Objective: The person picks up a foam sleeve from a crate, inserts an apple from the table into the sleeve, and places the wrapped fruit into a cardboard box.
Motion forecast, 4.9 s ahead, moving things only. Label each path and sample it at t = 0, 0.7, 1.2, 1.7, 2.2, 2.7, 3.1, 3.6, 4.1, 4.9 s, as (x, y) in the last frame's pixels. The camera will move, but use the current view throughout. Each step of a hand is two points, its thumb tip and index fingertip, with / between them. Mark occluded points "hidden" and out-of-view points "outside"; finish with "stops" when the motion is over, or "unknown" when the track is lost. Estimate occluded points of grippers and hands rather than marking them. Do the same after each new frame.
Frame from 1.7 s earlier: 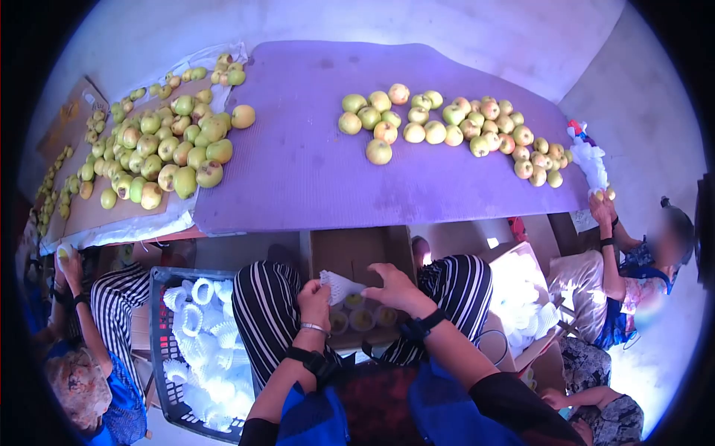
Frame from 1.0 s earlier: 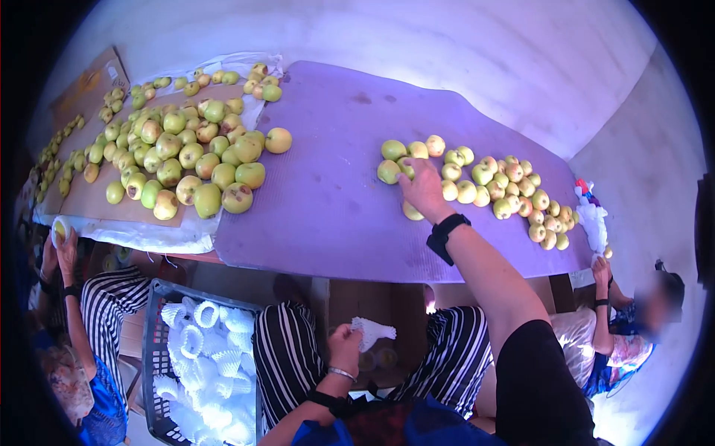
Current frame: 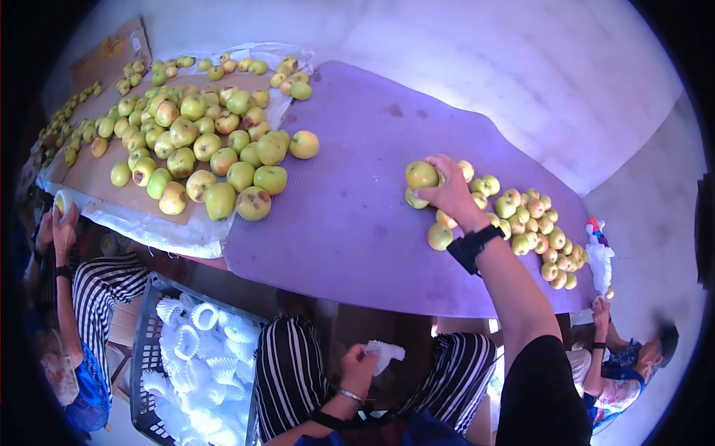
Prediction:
green apple: (421, 175) (482, 374) (447, 396) (374, 367) (383, 360) (385, 358) (375, 362) (373, 359) (377, 358) (379, 363)
white foam net sleeve: (384, 355) (378, 366) (376, 366) (354, 358) (371, 357) (378, 358) (381, 355) (379, 349) (384, 351) (377, 355)
left hand: (375, 352)/(375, 348) (366, 360)/(367, 358) (366, 360)/(365, 360) (357, 356)/(354, 356) (365, 357)/(364, 354) (371, 365)/(367, 359) (374, 360)/(364, 350) stops
right hand: (418, 195)/(426, 164) (505, 384)/(483, 367) (479, 400)/(449, 390) (394, 375)/(376, 361) (390, 372)/(388, 350) (386, 373)/(393, 348) (386, 375)/(391, 352) (393, 362)/(393, 357) (393, 367)/(397, 356) (386, 375)/(393, 355)

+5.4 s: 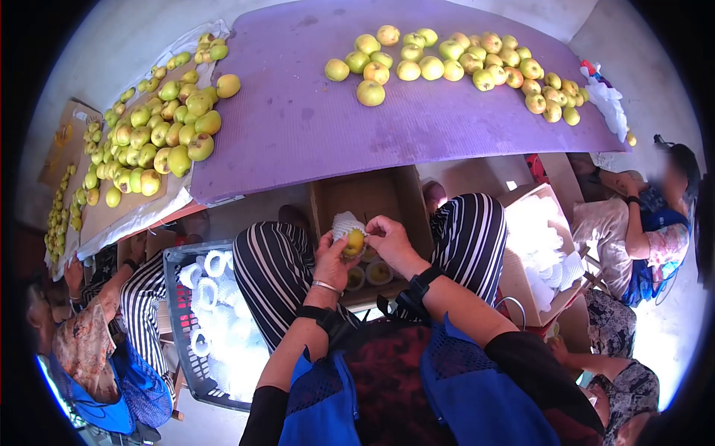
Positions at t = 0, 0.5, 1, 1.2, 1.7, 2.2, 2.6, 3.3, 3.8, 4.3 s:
white foam net sleeve: (346, 229) (347, 228) (356, 235) (355, 236) (357, 233) (347, 234) (342, 224) (355, 246) stops
left hand: (346, 239)/(339, 230) (343, 238)/(338, 227) (346, 239)/(349, 229) (343, 237)/(342, 226) (348, 239)/(345, 226) (346, 238)/(346, 225) (328, 233)/(342, 224) (351, 241)/(353, 228) (339, 238)/(346, 222) (333, 232)/(353, 224)
right hand: (365, 239)/(366, 231) (363, 240)/(358, 235) (372, 225)/(375, 219) (373, 228)/(377, 226) (368, 229)/(370, 221) (360, 243)/(352, 233) (350, 265)/(345, 261) (371, 231)/(365, 220) (375, 224)/(371, 226) (374, 223)/(371, 224)

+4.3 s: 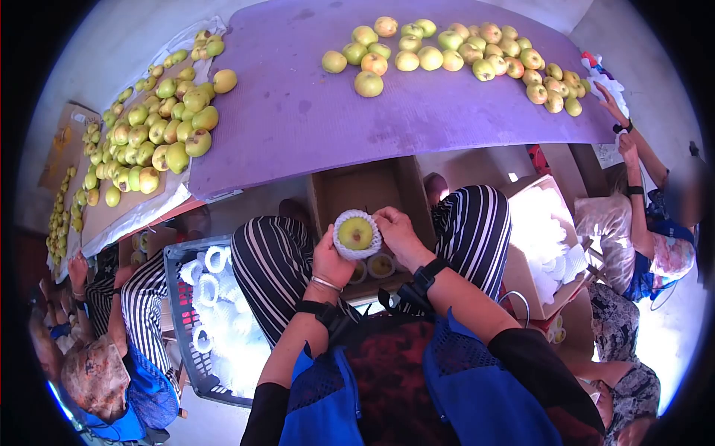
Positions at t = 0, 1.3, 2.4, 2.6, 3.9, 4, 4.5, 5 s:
green apple: (355, 234) (391, 226) (393, 241) stops
white foam net sleeve: (356, 235) (388, 226) (393, 243) stops
white foam net sleeve: hidden hidden hidden hidden hidden hidden (328, 206) (355, 216)
left hand: (333, 225)/(353, 217) (323, 215)/(342, 218) (329, 216)/(339, 217) (327, 222)/(336, 222) (189, 308)/(191, 306) (181, 300)/(185, 293) (313, 217)/(307, 200) (348, 223)/(342, 217)
right hand: (374, 215)/(371, 216) (384, 233)/(391, 213) (388, 224)/(389, 224) (374, 211)/(377, 212) (373, 215)/(373, 219) (374, 216)/(373, 220) (391, 201)/(385, 206) (370, 208)/(369, 209)

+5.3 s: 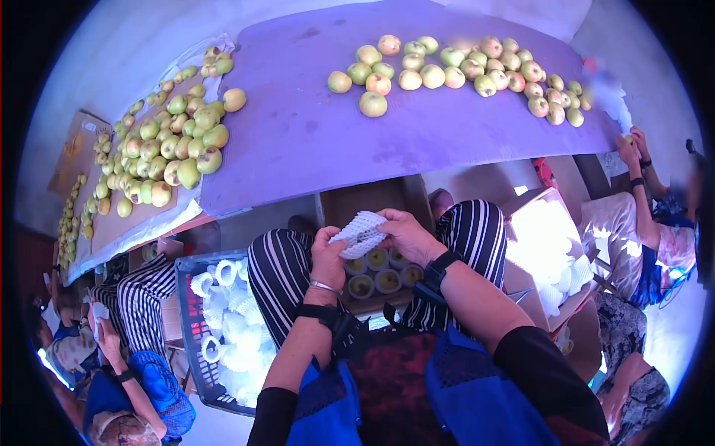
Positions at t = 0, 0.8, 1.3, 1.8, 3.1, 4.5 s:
white foam net sleeve: (360, 234) (376, 237) (385, 236) (388, 234) (382, 241) (361, 228)
left hand: (346, 242)/(341, 231) (366, 240)/(375, 226) (373, 227)/(381, 220) (373, 232)/(384, 222) (375, 251)/(374, 236) (338, 232)/(337, 231)
right hand: (377, 223)/(372, 221) (388, 233)/(382, 218) (404, 242)/(396, 221) (393, 230)/(402, 220) (387, 223)/(393, 218) (377, 228)/(381, 222)

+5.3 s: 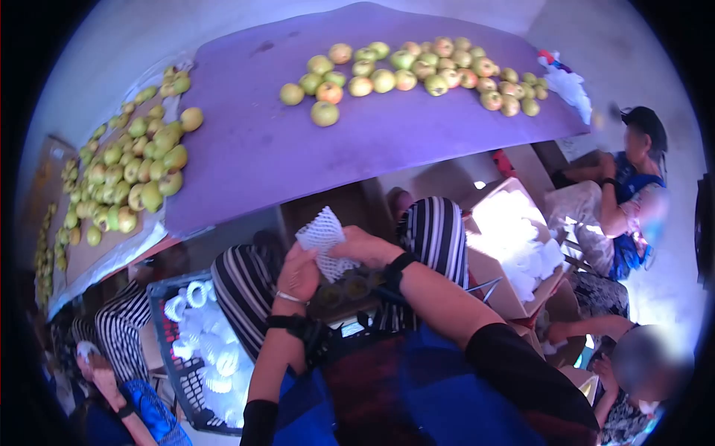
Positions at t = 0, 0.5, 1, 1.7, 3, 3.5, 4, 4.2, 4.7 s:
white foam net sleeve: (326, 241) (321, 256) (313, 258) hidden (313, 252) (303, 246) (316, 244) (317, 236) (309, 231)
left hand: (313, 250)/(317, 231) (324, 246)/(322, 235) (294, 234)/(303, 246) (293, 243)/(298, 262) (298, 248)/(301, 247) (285, 245)/(286, 246) (299, 241)/(298, 243) (302, 235)/(300, 236) (298, 231)/(297, 230)
right hand: (329, 254)/(319, 245) (322, 279)/(314, 267) (309, 269)/(313, 262) (296, 278)/(299, 273) (320, 268)/(324, 260) (319, 261)/(324, 235) (343, 95)/(348, 74) (326, 60)/(340, 60) (306, 66)/(324, 66)

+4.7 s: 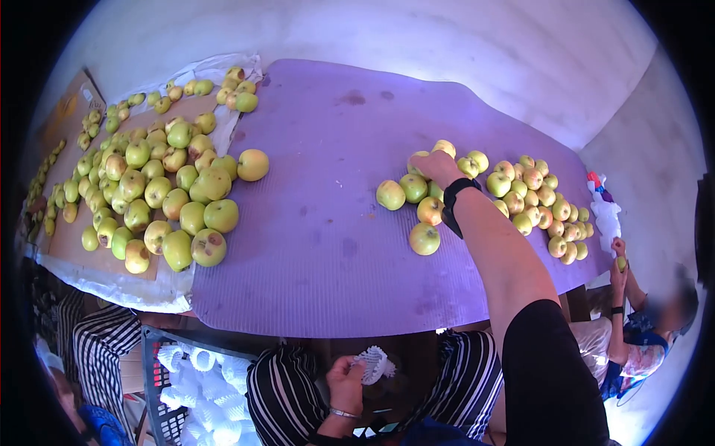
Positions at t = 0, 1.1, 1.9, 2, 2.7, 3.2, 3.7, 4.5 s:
yellow-green apple: (420, 163) (424, 359) (390, 382) (402, 369) (393, 367) (397, 361) (377, 379) (380, 378)
white foam net sleeve: (374, 365) (370, 377) (360, 368) (368, 364) (376, 371) (385, 365) (377, 367) (382, 372)
left hand: (362, 362)/(360, 360) (357, 371)/(357, 374) (362, 366)/(361, 365) (359, 365)/(357, 365) (365, 371)/(364, 370) (372, 377)/(371, 373) (374, 375)/(363, 361) (378, 378)/(367, 363)
right hand: (414, 162)/(428, 166) (447, 355)/(417, 349) (392, 399)/(395, 362) (406, 385)/(405, 353) (403, 373)/(392, 359) (390, 377)/(398, 348) (386, 392)/(387, 364) (385, 389)/(389, 360)

